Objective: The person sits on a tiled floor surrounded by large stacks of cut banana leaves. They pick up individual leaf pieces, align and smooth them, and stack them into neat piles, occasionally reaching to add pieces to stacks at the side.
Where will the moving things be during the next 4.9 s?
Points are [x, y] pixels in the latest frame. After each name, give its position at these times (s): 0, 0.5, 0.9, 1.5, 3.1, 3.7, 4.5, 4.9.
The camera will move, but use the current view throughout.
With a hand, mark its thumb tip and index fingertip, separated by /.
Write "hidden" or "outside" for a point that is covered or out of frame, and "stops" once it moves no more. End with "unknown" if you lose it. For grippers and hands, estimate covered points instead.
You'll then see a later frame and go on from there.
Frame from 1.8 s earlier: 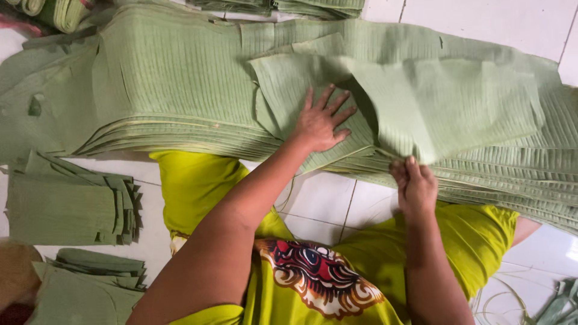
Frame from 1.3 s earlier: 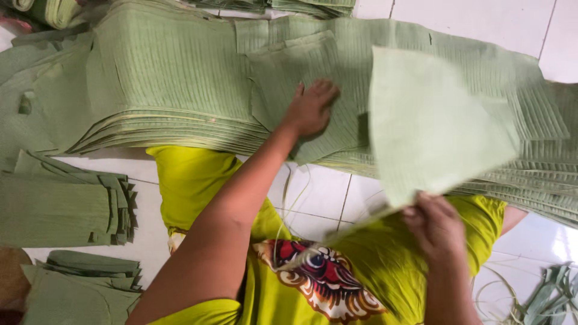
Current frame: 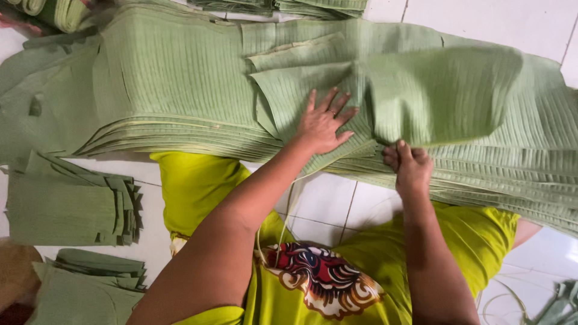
banana leaf section: [438, 97] [534, 200] [355, 107] [320, 103] [322, 112] hidden hidden hidden
small stack of cut banana leaf pieces: [303, 90] [303, 90] [303, 90] [303, 90] [303, 90] [324, 119] [404, 125] [379, 115]
left hand: [351, 134]/[355, 109] [351, 129]/[355, 106] [302, 70]/[297, 48] [349, 130]/[355, 116] [281, 113]/[273, 104] [300, 118]/[291, 103] [327, 130]/[326, 103] [324, 120]/[325, 111]
right hand: [402, 141]/[397, 144] [527, 241]/[510, 253] [340, 152]/[340, 160] [376, 127]/[371, 132] [423, 126]/[424, 110] [379, 120]/[376, 120] [384, 154]/[387, 145] [390, 147]/[392, 141]

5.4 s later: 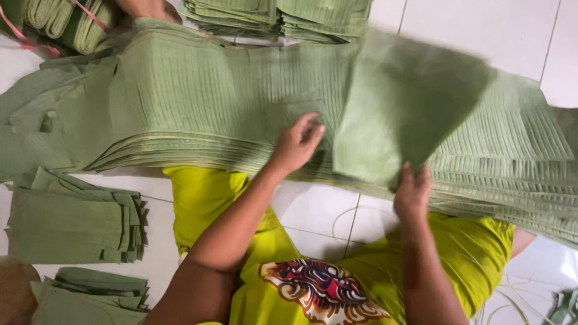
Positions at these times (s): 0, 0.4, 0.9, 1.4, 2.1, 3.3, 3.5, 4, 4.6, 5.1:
small stack of cut banana leaf pieces: [406, 107] outside outside [317, 20] [317, 20] [317, 20] [317, 20] [317, 20] hidden hidden
small banana leaf offcut: [296, 122] [296, 122] [301, 132] [307, 136] [83, 198] [70, 219] [70, 219] [70, 219] hidden hidden
long banana leaf sheet: [497, 117] [497, 117] [497, 117] [497, 117] [497, 117] [386, 100] [391, 97] [363, 106] [464, 118] [464, 118]
left hand: [318, 133]/[313, 121] [296, 153]/[277, 124] [294, 158]/[290, 126] [293, 132]/[288, 132] [63, 208]/[51, 208] [264, 118]/[259, 91] [289, 126]/[283, 99] [302, 160]/[305, 126] [326, 175]/[320, 153] [341, 155]/[350, 136]
right hand: [406, 165]/[408, 155] [412, 28]/[418, 13] [375, 30]/[375, 26] [384, 81]/[391, 67] [386, 128]/[394, 112] [385, 147]/[377, 143] [384, 137]/[374, 138] [490, 153]/[483, 155] [386, 165]/[374, 168] [392, 152]/[386, 154]

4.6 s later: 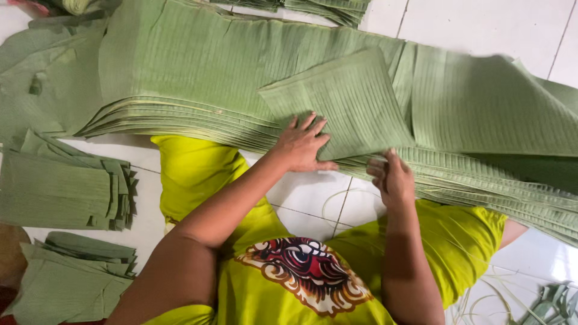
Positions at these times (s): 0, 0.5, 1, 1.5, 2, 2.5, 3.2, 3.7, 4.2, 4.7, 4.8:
long banana leaf sheet: [479, 104] [479, 104] [479, 104] [479, 104] [485, 118] [475, 122] [413, 104] [411, 105] [455, 108] [493, 142] [476, 144]
small stack of square banana leaf pieces: [339, 104] [335, 95] [300, 101] stops
narrow banana leaf strip: hidden hidden [375, 110] [497, 170] [377, 127] [142, 112] hidden hidden hidden hidden hidden
left hand: [329, 160]/[325, 137] [347, 141]/[358, 121] [347, 137]/[350, 118] [353, 143]/[349, 121] [377, 168]/[376, 169] [144, 133]/[110, 121] [226, 123]/[203, 94] [345, 139]/[357, 123] [348, 138]/[354, 118] [351, 137]/[352, 110] [344, 128]/[346, 108]
right hand: [394, 155]/[381, 157] [401, 140]/[394, 143] [392, 163]/[388, 163] [511, 229]/[499, 230] [424, 164]/[405, 170] [469, 165]/[466, 164] [348, 153]/[344, 160] [399, 150]/[396, 151] [414, 162]/[408, 166] [467, 220]/[464, 220] [455, 218]/[452, 217]

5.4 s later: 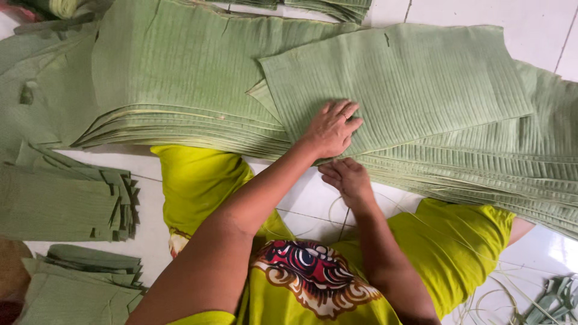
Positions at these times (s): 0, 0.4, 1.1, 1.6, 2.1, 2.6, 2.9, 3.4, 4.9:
long banana leaf sheet: [393, 86] [389, 89] [481, 159] [381, 107] [363, 99] [406, 117] [455, 187] [346, 114] [318, 106]
left hand: [350, 134]/[361, 118] [348, 138]/[360, 121] [355, 135]/[359, 107] [323, 94]/[322, 72] [354, 140]/[366, 123] [353, 137]/[360, 115] [354, 135]/[360, 112] [295, 63]/[294, 45] [288, 143]/[287, 150]
right hand: [339, 160]/[334, 163] [405, 139]/[402, 141] [464, 222]/[462, 223] [345, 172]/[342, 179] [399, 148]/[393, 152] [402, 170]/[396, 170] [483, 236]/[474, 227] [344, 169]/[340, 177] [422, 121]/[423, 109]

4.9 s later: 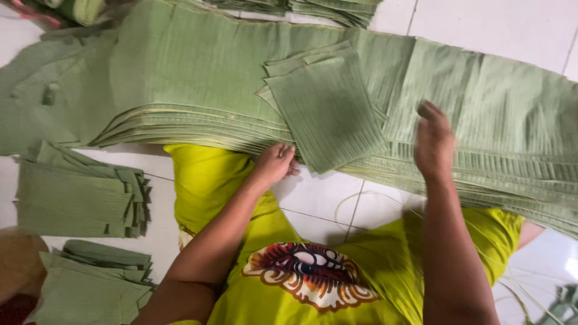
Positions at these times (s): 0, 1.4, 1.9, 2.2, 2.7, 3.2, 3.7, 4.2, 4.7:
small stack of square banana leaf pieces: [323, 104] [347, 140] [423, 90] [487, 73] outside outside outside outside hidden
few square banana leaf pieces: hidden hidden [312, 76] [312, 76] [318, 101] [337, 113] [351, 149] outside outside
left hand: [295, 147]/[293, 154] [319, 154]/[322, 140] [310, 107]/[302, 90] [286, 95]/[274, 78] [300, 158]/[303, 156] [314, 147]/[310, 145] [322, 145]/[319, 141] [343, 175]/[347, 165] [342, 187]/[345, 178]
right hand: [429, 125]/[430, 113] [369, 164]/[376, 155] [434, 145]/[437, 143] [499, 116]/[502, 118] [343, 81]/[343, 65] [367, 111]/[370, 100] [371, 173]/[373, 164] outside outside

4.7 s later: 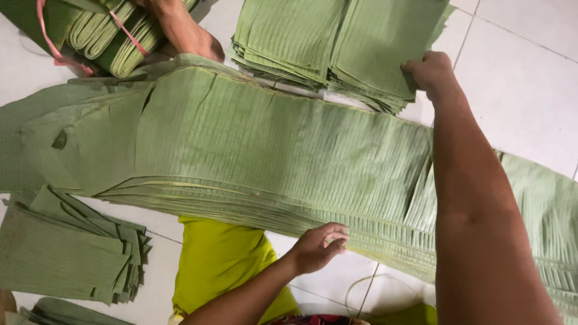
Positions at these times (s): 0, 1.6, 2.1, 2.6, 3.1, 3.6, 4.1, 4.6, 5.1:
few square banana leaf pieces: [388, 45] hidden [356, 66] hidden hidden hidden hidden hidden hidden
long banana leaf sheet: [334, 153] [385, 146] [369, 179] [475, 163] [475, 163] [476, 168] [524, 202] [449, 164] [436, 170]
left hand: [345, 242]/[347, 231] [338, 170]/[343, 166] [411, 234]/[419, 212] [336, 199]/[344, 179] [360, 177]/[364, 157] [361, 184]/[369, 165] [366, 202]/[380, 188] [344, 158]/[346, 134] [347, 181]/[356, 161]
right hand: [405, 63]/[411, 63] outside [432, 213]/[425, 218] [498, 239]/[483, 233] [338, 205]/[333, 206] [388, 195]/[384, 199] [541, 307]/[530, 302] [305, 229]/[301, 232] [402, 317]/[405, 310]

